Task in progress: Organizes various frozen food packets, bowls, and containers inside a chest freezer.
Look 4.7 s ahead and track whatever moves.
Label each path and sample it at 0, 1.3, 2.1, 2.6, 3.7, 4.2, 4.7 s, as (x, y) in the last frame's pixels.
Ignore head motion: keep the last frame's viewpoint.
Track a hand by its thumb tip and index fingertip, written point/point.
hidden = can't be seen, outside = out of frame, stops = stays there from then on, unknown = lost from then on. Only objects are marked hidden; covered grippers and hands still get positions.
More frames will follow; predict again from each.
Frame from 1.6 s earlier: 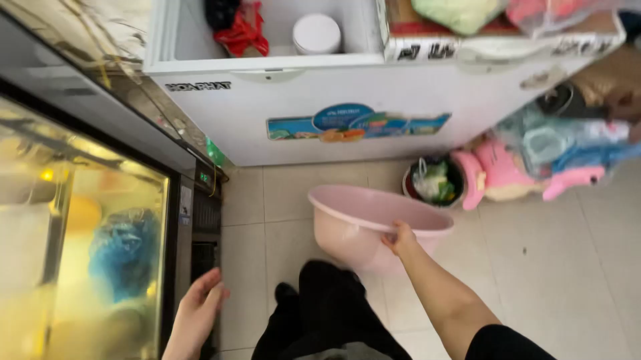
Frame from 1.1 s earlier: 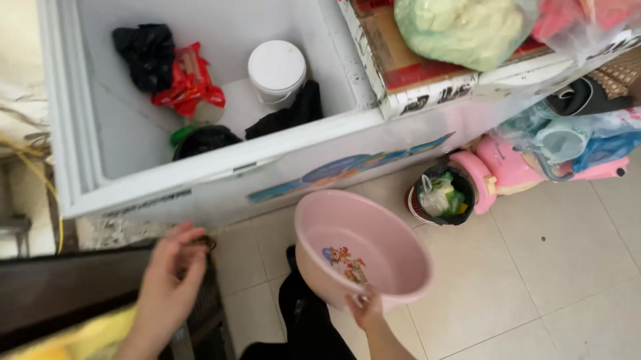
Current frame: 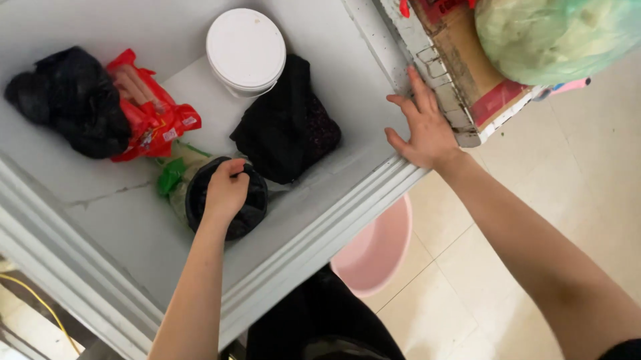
dark floral cloth with ice: (287, 128) (287, 128) (263, 144) (261, 147) (264, 141) (288, 119) (339, 110)
left hand: (241, 174)/(240, 162) (292, 179)/(248, 148) (243, 169)/(229, 158) (249, 172)/(234, 163) (272, 170)/(260, 152) (295, 146)/(288, 128) (329, 118)/(320, 103)
right hand: (389, 132)/(391, 100) (284, 141)/(307, 149) (309, 155)/(304, 165) (301, 150)/(300, 156) (290, 128)/(279, 144) (306, 127)/(313, 134) (349, 105)/(354, 116)

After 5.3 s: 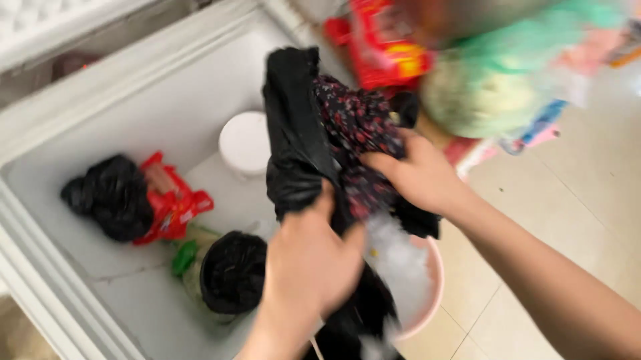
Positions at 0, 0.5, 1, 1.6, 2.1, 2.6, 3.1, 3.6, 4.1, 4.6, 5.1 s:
dark floral cloth with ice: (346, 170) (631, 339) (512, 268) (389, 244) stops
left hand: (359, 227)/(324, 178) outside/(539, 302) (447, 289)/(430, 272) (438, 271)/(432, 263) (365, 260)/(368, 240) (51, 210)/(57, 204) (43, 177)/(44, 163) (32, 154)/(41, 138) (41, 189)/(41, 165) unknown
right hand: (370, 156)/(376, 146) (575, 276)/(584, 250) (454, 264)/(461, 253) (457, 253)/(455, 260) (522, 246)/(523, 243) (383, 169)/(391, 159) (367, 163)/(372, 163) (278, 179)/(279, 171) (270, 177)/(271, 170) outside outside

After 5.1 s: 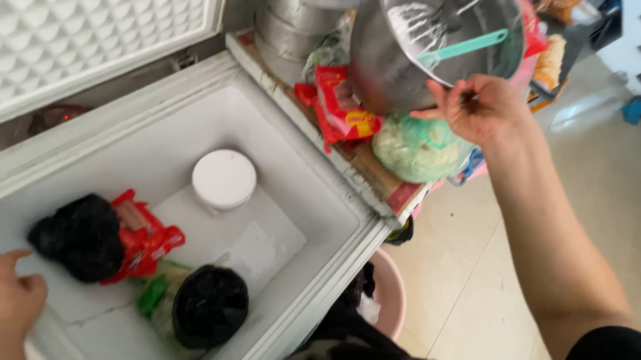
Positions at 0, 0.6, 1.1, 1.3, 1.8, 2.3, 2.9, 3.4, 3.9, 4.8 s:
steel mixing bowl of cream with utensils: (436, 52) (282, 148) (256, 228) (266, 229) (268, 242) (278, 234) (288, 235) (291, 265) stops
right hand: (459, 89)/(438, 89) (363, 207)/(359, 201) (298, 243)/(293, 233) (303, 230)/(299, 211) (280, 213)/(260, 201) (251, 220)/(239, 211) (243, 267)/(239, 256) (276, 195)/(267, 187) (373, 237)/(368, 237) (390, 225)/(384, 210)

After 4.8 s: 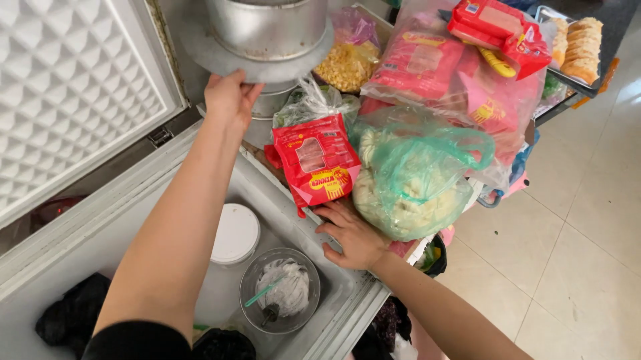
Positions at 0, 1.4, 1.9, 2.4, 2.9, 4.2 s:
metal cake pan on flat plate: (265, 30) (215, 292) (252, 286) (262, 275) stops
metal pan of orange cake: (272, 90) hidden hidden hidden hidden (244, 94)
left hand: (242, 73)/(237, 61) (196, 348)/(192, 338) (227, 340)/(224, 332) (221, 319)/(208, 316) (228, 276)/(210, 279) (208, 132)/(220, 126)
right hand: (326, 248)/(320, 232) (312, 251)/(304, 240) (311, 255)/(302, 245) (314, 255)/(305, 247) (316, 252)/(306, 241) (324, 257)/(317, 244)

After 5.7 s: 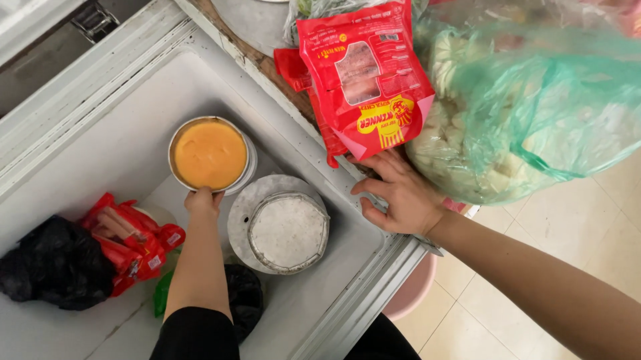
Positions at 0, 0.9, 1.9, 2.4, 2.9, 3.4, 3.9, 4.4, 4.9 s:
metal pan of orange cake: (209, 154) (240, 132) stops
left hand: (209, 186)/(204, 180) outside outside outside outside outside outside outside outside
right hand: (365, 204)/(357, 194) (368, 195)/(360, 182) (360, 190)/(356, 178) (359, 185)/(358, 177) (365, 181)/(363, 172) (366, 179)/(363, 169) (360, 180)/(357, 170) (361, 181)/(359, 172) (363, 186)/(362, 178)

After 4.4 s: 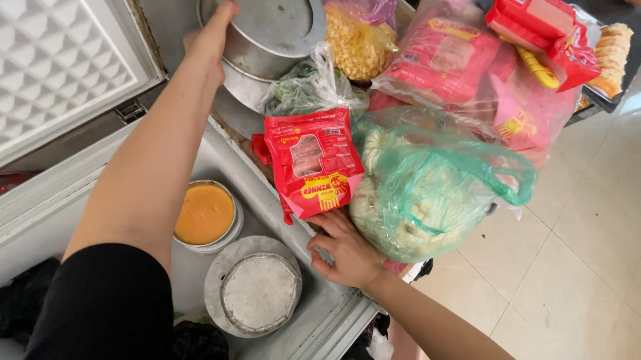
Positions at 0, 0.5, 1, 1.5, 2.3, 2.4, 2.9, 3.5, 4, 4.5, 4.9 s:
metal pan with round lid: (262, 28) (267, 10) (225, 140) (183, 319) (190, 271) (189, 252) (188, 232) (213, 219) stops
flat round metal plate: (241, 124) (241, 124) (241, 124) (241, 124) (241, 124) (241, 124) (241, 124) (241, 124) (258, 97) (265, 72) (274, 49)
left hand: (236, 11)/(224, 28) outside (152, 154)/(173, 134) outside/(108, 306) (158, 299)/(149, 285) (160, 278)/(150, 269) (161, 256)/(155, 256) (186, 181)/(181, 175) (233, 111)/(216, 107) (226, 69)/(220, 67) (226, 4)/outside
right hand: (315, 257)/(313, 249) (317, 262)/(316, 254) (317, 260)/(310, 248) (286, 262)/(269, 252) (302, 253)/(294, 233) (307, 251)/(293, 237) (305, 256)/(296, 250) (309, 253)/(302, 248) (308, 256)/(306, 250) (307, 253)/(304, 248) (309, 250)/(293, 233)

